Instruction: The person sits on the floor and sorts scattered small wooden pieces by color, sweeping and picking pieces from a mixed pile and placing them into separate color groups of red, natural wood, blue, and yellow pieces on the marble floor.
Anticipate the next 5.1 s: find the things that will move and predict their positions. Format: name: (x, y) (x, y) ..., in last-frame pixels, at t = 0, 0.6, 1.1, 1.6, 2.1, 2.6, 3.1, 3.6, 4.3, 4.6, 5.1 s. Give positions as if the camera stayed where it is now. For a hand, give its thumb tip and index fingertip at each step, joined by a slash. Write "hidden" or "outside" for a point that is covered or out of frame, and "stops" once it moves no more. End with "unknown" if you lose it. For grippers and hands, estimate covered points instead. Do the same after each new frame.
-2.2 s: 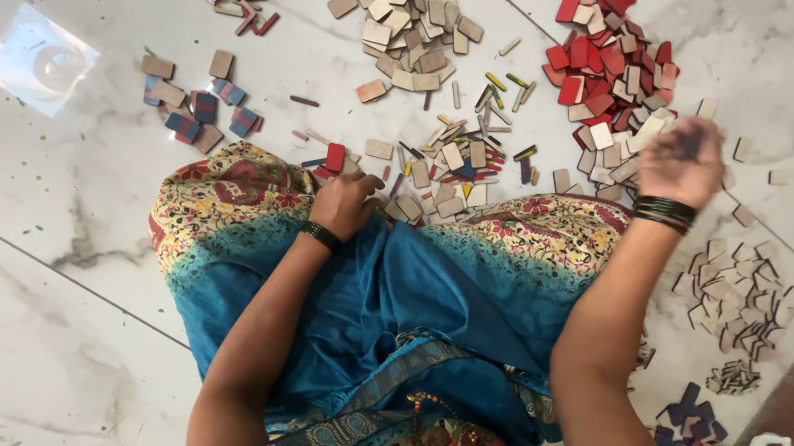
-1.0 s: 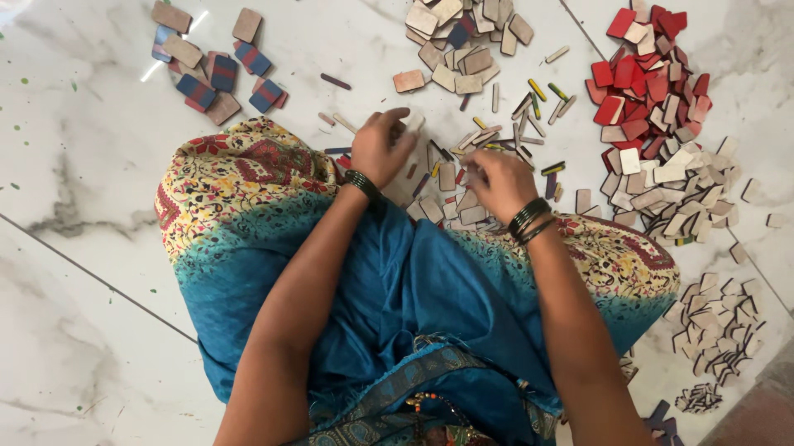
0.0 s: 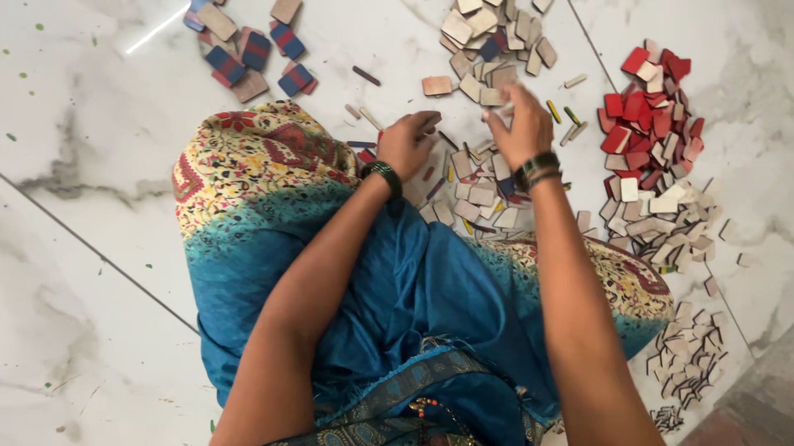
tan wooden tile: (428, 124) (371, 86) (309, 43) stops
red wooden tile: (389, 145) (389, 145) (390, 144) (391, 142) (456, 107) stops
red wooden tile: hidden hidden hidden hidden (471, 232) (468, 227) (476, 201) (476, 201) (476, 201) (481, 191) (489, 178)
bunch of red wooden sticks: hidden hidden hidden hidden hidden (429, 224) (434, 210) (434, 210) (457, 226) (446, 206) (444, 211)
left hand: (440, 135)/(439, 107) (357, 112)/(352, 86) (384, 152)/(389, 123) (385, 176)/(402, 133) (413, 200)/(417, 176) (408, 261)/(412, 243) (427, 273)/(436, 253) (457, 280)/(472, 259) (433, 214)/(435, 211) (436, 189)/(434, 166) (428, 164)/(439, 126)
right hand: (484, 113)/(497, 85) (501, 81)/(505, 61) (470, 124)/(467, 108) (429, 247)/(418, 228) (434, 245)/(438, 245) (427, 246)/(430, 234) (446, 250)/(445, 241) (464, 243)/(471, 243) (466, 240)/(468, 234) (458, 200)/(457, 171) (461, 169)/(471, 153)

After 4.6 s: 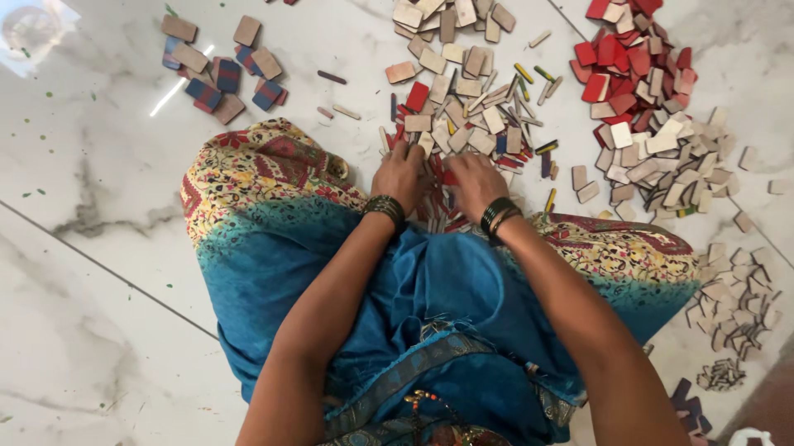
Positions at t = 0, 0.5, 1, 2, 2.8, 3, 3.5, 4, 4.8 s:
red wooden tile: (417, 97) (417, 97) (417, 97) (417, 97) (417, 97) (417, 97) (417, 97) (420, 97) (453, 141)
cream wooden tile: hidden hidden (426, 148) (453, 146) hidden hidden hidden hidden hidden
left hand: (429, 180)/(422, 158) (416, 157)/(417, 118) (422, 140)/(425, 130) (433, 170)/(442, 153) outside/(515, 441) outside/(542, 440) (413, 154)/(409, 159) (428, 127)/(434, 104) (440, 145)/(445, 111)
right hand: (453, 187)/(447, 158) (449, 156)/(456, 137) (455, 151)/(445, 132) (453, 151)/(453, 138) (491, 64)/(525, 24) (490, 96)/(517, 54) (500, 169)/(500, 148) (451, 184)/(455, 166) (454, 154)/(480, 117)

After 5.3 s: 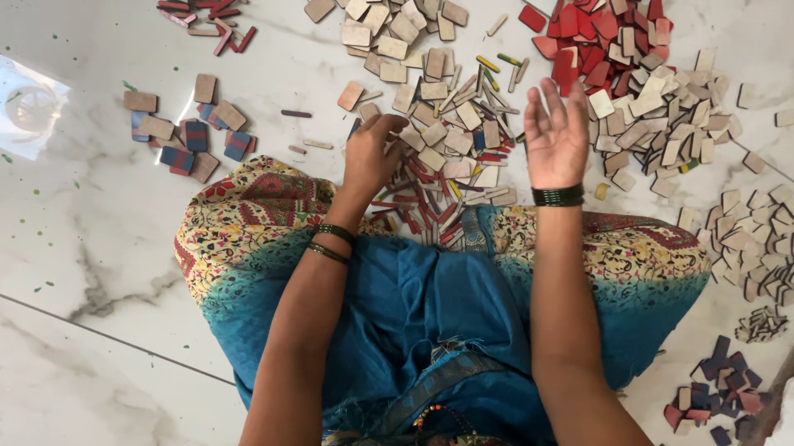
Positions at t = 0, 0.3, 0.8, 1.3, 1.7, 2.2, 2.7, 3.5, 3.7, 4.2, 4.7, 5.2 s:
bunch of natural wood tiles: hidden hidden hidden hidden hidden (412, 149) (408, 157) (420, 122) (427, 126) (433, 147) (524, 142) (662, 107)
left hand: (398, 145)/(404, 123) (409, 157)/(431, 126) (398, 128)/(399, 98) (399, 139)/(385, 125) (416, 184)/(426, 153) (411, 156)/(409, 148) (390, 122)/(415, 135) (405, 123)/(420, 126) (418, 136)/(422, 120) (425, 156)/(421, 131) (389, 149)/(405, 131) (366, 119)/(368, 108)
right hand: (561, 102)/(570, 82) (455, 150)/(457, 124) (460, 141)/(467, 113) (424, 182)/(427, 136) (453, 144)/(453, 133) (446, 182)/(454, 142) (448, 155)/(458, 136) (436, 149)/(437, 120) (434, 147)/(437, 129) (427, 155)/(428, 135) (526, 148)/(519, 132) (655, 104)/(668, 87)

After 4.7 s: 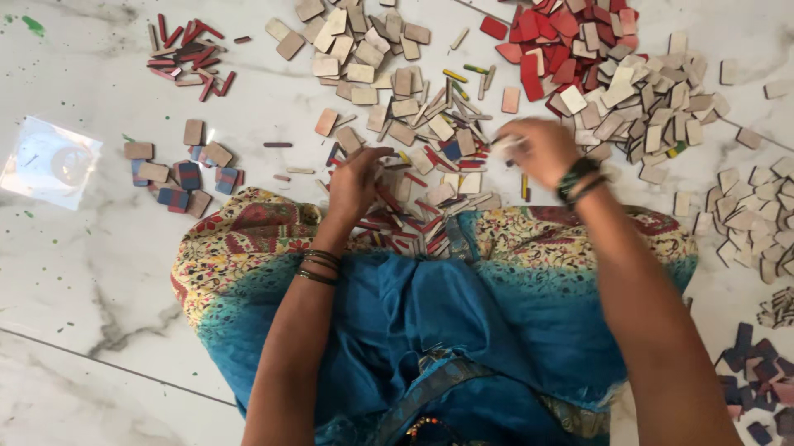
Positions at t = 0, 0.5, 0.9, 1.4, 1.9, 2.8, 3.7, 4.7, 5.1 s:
red tile with pinkish back: (326, 121) (326, 121) (326, 121) (326, 121) (326, 121) hidden hidden (331, 121) (363, 141)
bunch of natural wood tiles: (506, 146) (639, 96) (553, 106) (489, 129) (417, 12) hidden hidden hidden hidden
left hand: (375, 168)/(387, 149) (350, 143)/(351, 131) (299, 34)/(271, 2) (345, 169)/(344, 155) (383, 178)/(398, 157) (354, 130)/(346, 103) (348, 136)/(358, 109) (326, 122)/(320, 100) (360, 140)/(355, 118)
right hand: (509, 151)/(500, 136) (631, 94)/(642, 75) (557, 108)/(558, 91) (495, 131)/(488, 115) (421, 29)/(417, 15) (428, 189)/(422, 169) (417, 124)/(415, 118) (413, 199)/(421, 169) (413, 198)/(420, 184)

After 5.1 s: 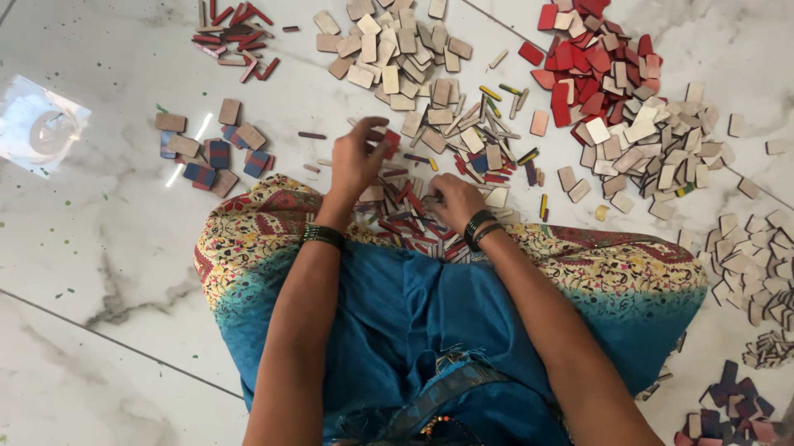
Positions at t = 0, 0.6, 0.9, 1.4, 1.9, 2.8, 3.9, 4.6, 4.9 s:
red tile with pinkish back: (390, 144) (530, 78) hidden hidden hidden hidden hidden hidden hidden
pale wooden tile: hidden hidden hidden (518, 166) (498, 170) (471, 166) (485, 161) (471, 177) (479, 179)
blue tile with wood back: hidden hidden hidden hidden hidden (428, 191) (436, 181) (279, 130) (207, 148)
left hand: (386, 142)/(384, 121) (494, 86)/(494, 46) (453, 129)/(446, 114) (449, 195)/(442, 173) (444, 200)/(435, 176) (426, 166)/(455, 161) (423, 161)/(457, 149) (298, 124)/(297, 109) (228, 145)/(184, 119)
right hand: (426, 206)/(435, 193) (480, 209)/(484, 200) (461, 206)/(465, 191) (519, 172)/(533, 170) (506, 170)/(499, 161) (483, 180)/(479, 172) (483, 176)/(478, 157) (469, 183)/(467, 148) (490, 183)/(482, 154)

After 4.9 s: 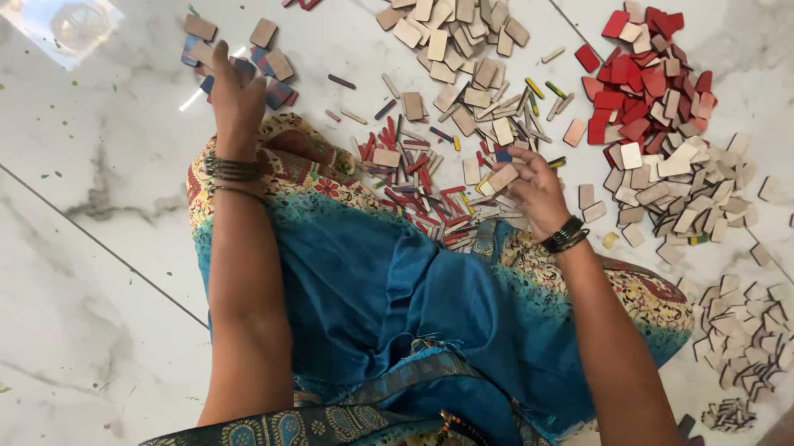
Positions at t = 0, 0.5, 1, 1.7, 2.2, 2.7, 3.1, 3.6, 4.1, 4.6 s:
left hand: (260, 75)/(222, 35) (409, 127)/(412, 104) (489, 214)/(504, 202) (475, 204)/(493, 190) (470, 187)/(481, 180) (476, 197)/(482, 183) (468, 192)/(459, 139) (468, 181)/(470, 145) (456, 155)/(486, 163) (453, 174)/(479, 150)
right hand: (512, 185)/(512, 154) (645, 110)/(584, 71) (607, 148)/(553, 93) (586, 158)/(537, 108) (566, 162)/(516, 122) (568, 164)/(520, 127) (572, 152)/(527, 103) (573, 140)/(537, 86) (477, 131)/(483, 81) (423, 150)/(426, 108)

